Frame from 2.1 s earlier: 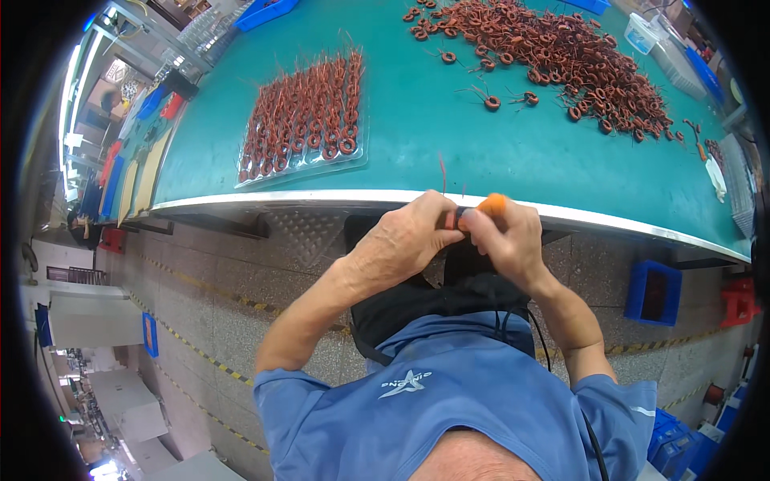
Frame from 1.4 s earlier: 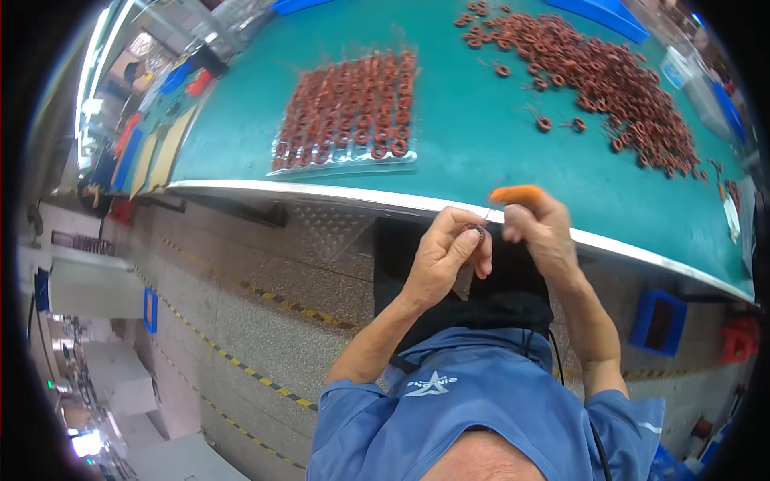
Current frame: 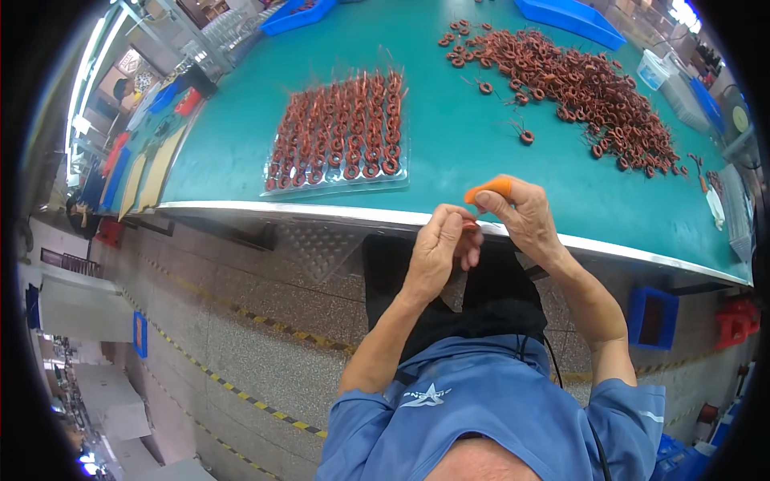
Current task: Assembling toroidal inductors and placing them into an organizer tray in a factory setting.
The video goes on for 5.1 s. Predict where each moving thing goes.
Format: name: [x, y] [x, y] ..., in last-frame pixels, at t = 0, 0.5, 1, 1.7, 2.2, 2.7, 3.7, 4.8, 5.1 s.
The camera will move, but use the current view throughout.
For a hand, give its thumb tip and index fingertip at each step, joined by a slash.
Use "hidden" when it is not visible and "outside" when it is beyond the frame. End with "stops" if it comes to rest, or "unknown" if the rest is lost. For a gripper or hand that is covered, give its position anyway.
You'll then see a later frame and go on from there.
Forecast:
copper-wound toroidal inductor: [469, 225] [473, 226] [458, 222] [460, 233] [453, 240] [475, 242] [468, 248] [400, 233] [337, 169]
left hand: [457, 214]/[473, 220] [479, 233]/[477, 207] [471, 234]/[475, 214] [469, 238]/[468, 220] [462, 242]/[469, 235] [481, 254]/[482, 231] [480, 258]/[474, 239] [410, 235]/[392, 211] [350, 239]/[334, 224]
right hand: [480, 194]/[477, 183] [495, 206]/[494, 203] [503, 200]/[490, 213] [494, 222]/[488, 234] [492, 226]/[480, 232] [496, 226]/[484, 244] [496, 231]/[488, 235] [410, 209]/[405, 209] [332, 155]/[345, 160]

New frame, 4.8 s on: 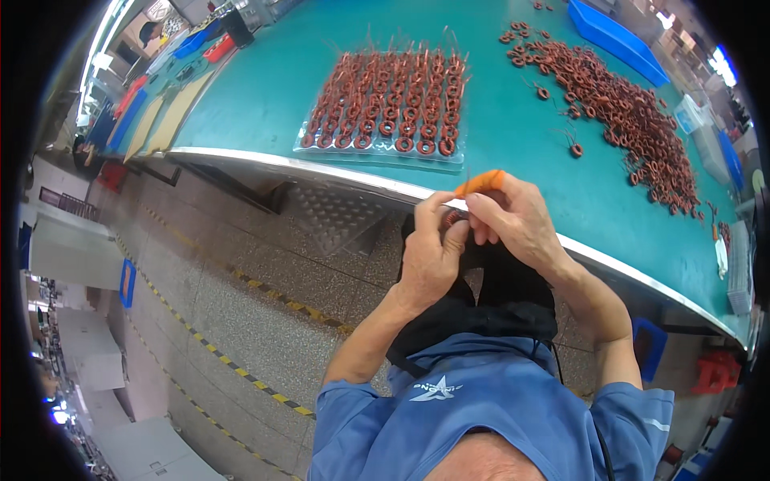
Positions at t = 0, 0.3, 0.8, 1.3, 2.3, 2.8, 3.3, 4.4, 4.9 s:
copper-wound toroidal inductor: [454, 219] [389, 140] [388, 144] [388, 144] hidden hidden hidden hidden hidden
clear tray filled with inductors: [390, 105] [390, 105] [390, 105] [391, 104] [320, 73] [285, 62] stops
empty clear plastic tray: hidden hidden hidden hidden hidden hidden hidden [386, 95] [469, 102]
empty clear plastic tray: hidden hidden hidden hidden hidden hidden hidden [392, 95] [475, 104]
empty clear plastic tray: hidden hidden hidden hidden hidden hidden hidden [396, 95] [478, 104]
left hand: [463, 223]/[448, 195] [394, 216]/[377, 197] [379, 223]/[368, 208] [306, 145]/[290, 138] [246, 207]/[240, 203] [353, 242]/[359, 233] [304, 242]/[313, 240] [303, 185]/[267, 134] [485, 131]/[466, 95]
right hand: [474, 197]/[465, 195] [388, 124]/[399, 132] [390, 103]/[407, 102] [481, 125]/[479, 123] [424, 131]/[415, 109] [402, 152]/[393, 132] [423, 143]/[416, 126] [359, 257]/[370, 85] [487, 62]/[477, 26]

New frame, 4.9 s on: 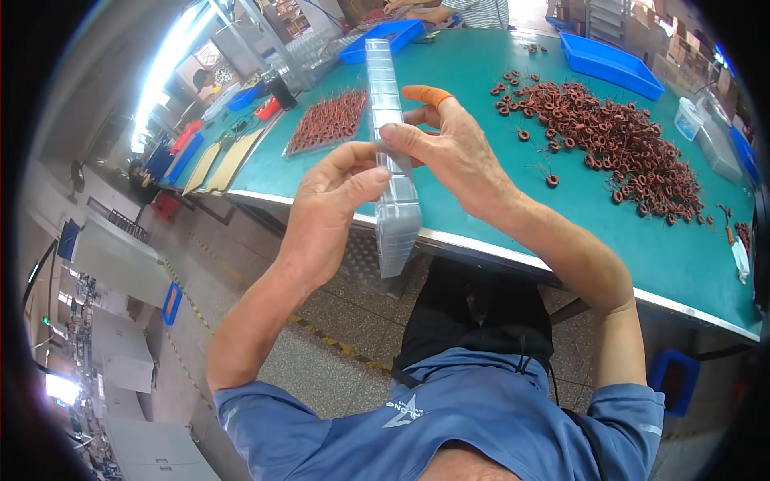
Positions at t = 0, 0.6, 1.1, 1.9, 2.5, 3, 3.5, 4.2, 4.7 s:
empty clear plastic tray: [390, 156] [366, 161] [345, 164] [339, 219] [330, 269] [296, 275] [334, 287] [325, 327] [319, 361]
empty clear plastic tray: [393, 156] [380, 158] [383, 150] [364, 162] [392, 171] [404, 159] [335, 168] [403, 140] [361, 175]
empty clear plastic tray: [396, 156] [382, 157] [386, 148] [367, 162] [392, 171] [404, 159] [335, 168] [403, 140] [361, 175]
left hand: [383, 171]/[389, 152] [394, 158]/[388, 178] [353, 158]/[360, 174] [393, 219]/[388, 194] [379, 233]/[373, 230] [374, 226]/[370, 231] [347, 301]/[343, 299] [369, 317]/[372, 313] [293, 355]/[280, 346]
right hand: [388, 132]/[408, 101] [383, 132]/[388, 88] [398, 116]/[396, 73] [375, 136]/[373, 100] [446, 101]/[435, 84] [454, 81]/[442, 68] [368, 124]/[353, 92] [430, 71]/[424, 40] [438, 208]/[403, 185]

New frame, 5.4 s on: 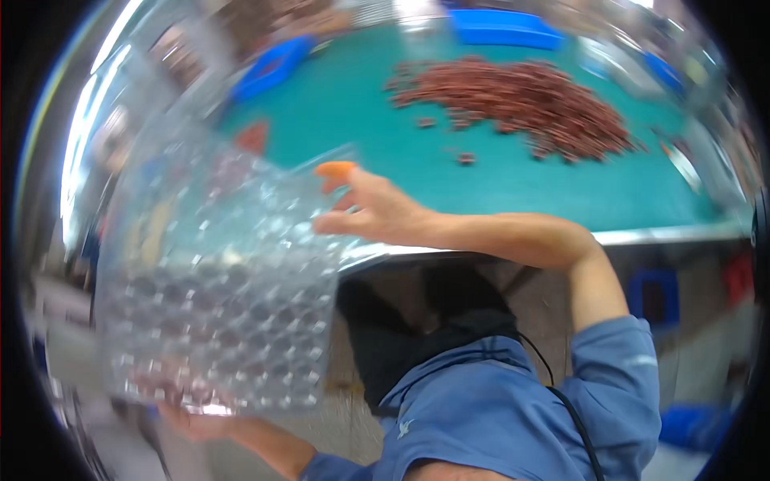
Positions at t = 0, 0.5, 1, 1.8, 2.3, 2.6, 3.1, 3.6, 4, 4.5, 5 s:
empty clear plastic tray: [217, 277] [526, 137] [695, 230] [690, 213] stops
empty clear plastic tray: [307, 210] [374, 207] [338, 206] [311, 236] [297, 194] [298, 160] [303, 158] [335, 204] [337, 192] [326, 194] [347, 185]
empty clear plastic tray: [307, 210] [374, 207] [338, 206] [311, 235] [295, 195] [296, 159] [303, 155] [475, 45] [689, 99] [695, 211] [683, 195]
left hand: [160, 393]/[142, 360] [352, 190]/[355, 146] [327, 217]/[328, 204] [263, 277]/[242, 274] [251, 226]/[251, 222] [265, 171]/[278, 168] [282, 157]/[294, 165] [268, 248]/[266, 236] [284, 242]/[281, 233] [271, 245]/[266, 239] [338, 219]/[328, 199]
right hand: [318, 224]/[321, 174] [636, 174]/[623, 170] [715, 277]/[706, 285] [479, 200]/[469, 180] [351, 255]/[332, 195] [350, 249]/[331, 218] [389, 171]/[377, 154] outside [706, 92]/[710, 84] [661, 198]/[668, 185] unknown

